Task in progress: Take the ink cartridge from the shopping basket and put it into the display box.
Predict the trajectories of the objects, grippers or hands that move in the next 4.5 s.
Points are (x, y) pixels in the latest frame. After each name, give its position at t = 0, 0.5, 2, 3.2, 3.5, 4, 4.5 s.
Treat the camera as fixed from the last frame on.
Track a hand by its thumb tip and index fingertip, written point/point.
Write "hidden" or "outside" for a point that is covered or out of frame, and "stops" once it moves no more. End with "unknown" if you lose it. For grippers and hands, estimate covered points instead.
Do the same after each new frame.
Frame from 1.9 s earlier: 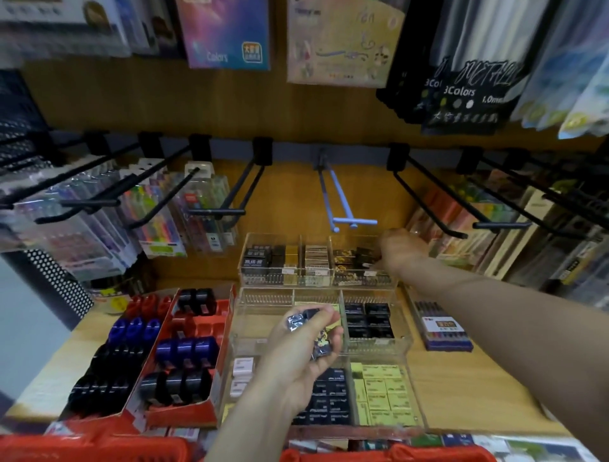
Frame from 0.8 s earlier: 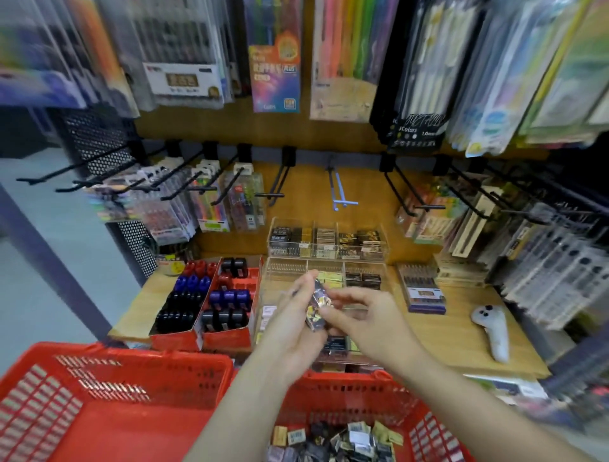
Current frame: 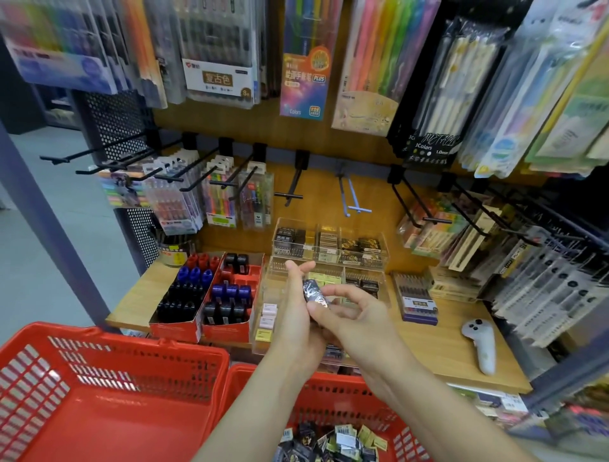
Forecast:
small black and gold box: (315, 293) (351, 279) (371, 246) (362, 243) (368, 247) (343, 266) (335, 281)
pair of black and white Premium boxes: (310, 297) (307, 292) (300, 302) (297, 302) (296, 293) (306, 281) (317, 291)
left hand: (293, 259)/(323, 264) (337, 274)/(333, 276) (314, 280)/(314, 278) (314, 282)/(316, 279) (315, 284)/(317, 281) (329, 267)/(330, 269) (343, 282)/(342, 276)
right hand: (309, 305)/(315, 291) (351, 277)/(344, 269) (370, 251)/(375, 237) (379, 253)/(352, 256) (367, 251)/(370, 246) (347, 256)/(339, 243) (329, 281)/(324, 269)

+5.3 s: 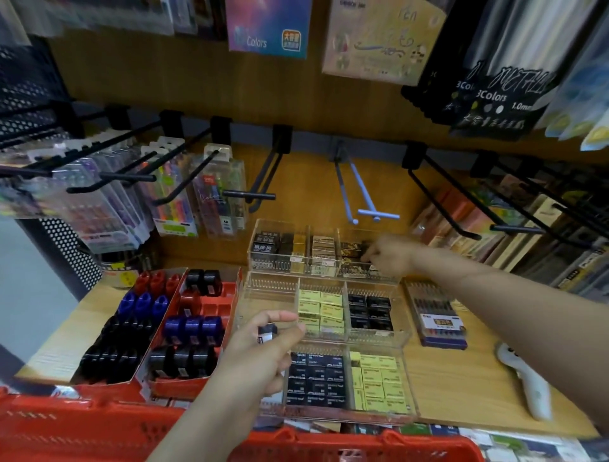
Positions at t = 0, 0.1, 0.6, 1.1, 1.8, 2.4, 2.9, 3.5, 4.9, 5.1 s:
pair of black and white Premium boxes: (267, 333) (271, 333) (284, 332) (266, 343) (311, 321) (342, 322) (350, 329) (328, 325) (325, 243) (324, 243)
left hand: (304, 323)/(300, 314) (308, 322)/(301, 311) (292, 321)/(286, 293) (266, 338)/(274, 318) (283, 322)/(300, 303) (328, 354)/(315, 303) (343, 363)/(339, 314) (312, 333)/(305, 311) (315, 399)/(310, 358) (299, 410)/(310, 384)
right hand: (374, 258)/(361, 259) (384, 272)/(358, 258) (374, 293)/(365, 260) (299, 340)/(294, 335) (323, 339)/(320, 329) (358, 348)/(346, 327) (366, 340)/(367, 326) (310, 375)/(320, 306) (297, 256)/(315, 250) (310, 276)/(311, 253)

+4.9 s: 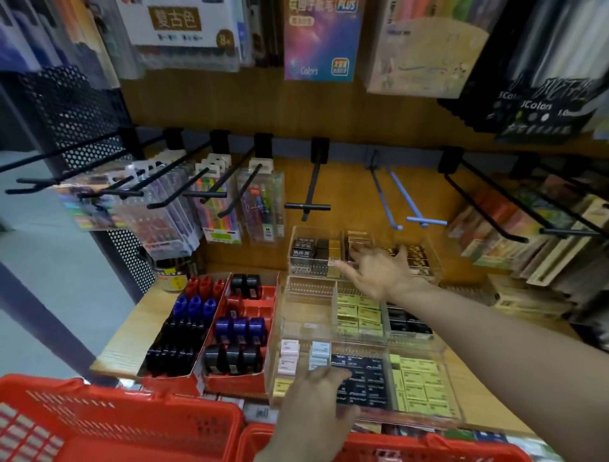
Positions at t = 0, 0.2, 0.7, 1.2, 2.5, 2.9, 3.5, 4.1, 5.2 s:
left hand: (359, 398)/(352, 359) (344, 408)/(352, 384) outside outside outside outside outside outside outside
right hand: (335, 261)/(350, 255) (349, 280)/(348, 258) outside outside outside outside outside outside outside

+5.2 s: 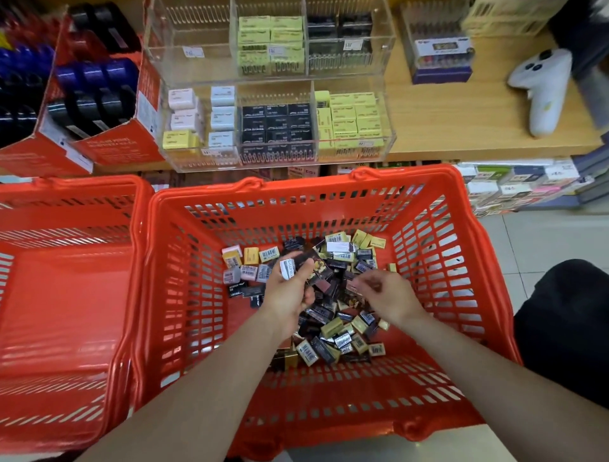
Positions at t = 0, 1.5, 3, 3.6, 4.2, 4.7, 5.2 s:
bunch of black and white Premium boxes: (290, 267) (247, 7) (130, 58) (141, 45) (153, 77) (133, 38) (146, 54)
small black and gold box: (304, 258) outside (183, 60) (213, 67) (213, 86) (206, 53) (216, 68)
left hand: (314, 260)/(307, 252) outside (171, 19)/(191, 28) (203, 23)/(188, 24) (186, 44)/(187, 60) (195, 14)/(219, 19) (201, 30)/(203, 40)
right hand: (353, 280)/(354, 283) outside outside outside outside outside outside

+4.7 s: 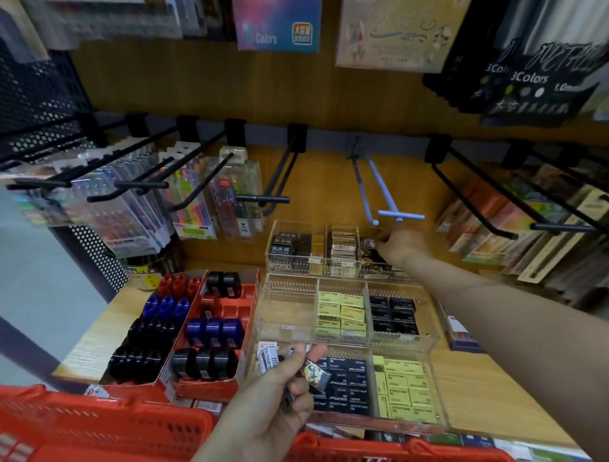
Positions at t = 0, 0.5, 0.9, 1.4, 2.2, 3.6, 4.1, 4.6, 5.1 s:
bunch of black and white Premium boxes: (269, 358) (270, 359) (269, 352) (269, 354) (259, 358) (287, 351) (316, 339) (316, 332) (307, 315)
small black and gold box: (373, 248) (386, 253) (381, 248) (381, 250) (370, 253) hidden hidden hidden hidden
small black and gold box: (316, 375) (317, 376) (312, 364) (317, 361) (309, 363) (353, 278) (377, 248) (372, 254) hidden
left hand: (314, 350)/(327, 349) (312, 350)/(309, 350) (304, 339)/(314, 340) (309, 337)/(308, 339) (303, 336)/(289, 343) (311, 316)/(317, 325) (332, 321)/(336, 303) (339, 340)/(333, 288) (329, 323)/(318, 291)
right hand: (381, 241)/(381, 246) (389, 258)/(390, 246) (380, 259)/(379, 243) (379, 237)/(379, 224) (372, 259)/(363, 244) (363, 283)/(359, 270) (374, 247)/(367, 246) (373, 262)/(368, 250) (359, 248)/(352, 242)

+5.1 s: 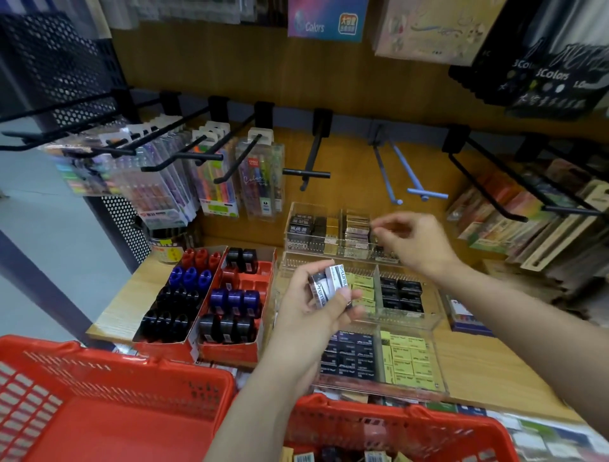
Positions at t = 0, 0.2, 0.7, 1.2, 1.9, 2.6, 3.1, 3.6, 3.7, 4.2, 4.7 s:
bunch of black and white Premium boxes: (329, 285) (337, 284) (348, 308) (318, 300) (339, 291) (344, 295) (345, 297) (350, 301) (350, 301) (352, 302) (340, 325)
left hand: (350, 292)/(340, 264) (359, 291)/(350, 265) (352, 300)/(350, 291) (321, 292)/(320, 270) (355, 300)/(349, 267) (362, 305)/(354, 268) (364, 306)/(355, 270) (366, 312)/(360, 277) (367, 311)/(360, 276) (364, 304)/(359, 276) (359, 322)/(352, 295)
right hand: (376, 230)/(370, 224) (353, 260)/(343, 258) (359, 318)/(366, 306) (409, 236)/(402, 229) (380, 251)/(382, 239) (409, 224)/(408, 221) (412, 245)/(401, 235) (381, 249)/(382, 235) (384, 250)/(382, 238) (429, 251)/(393, 258) (359, 317)/(354, 302)

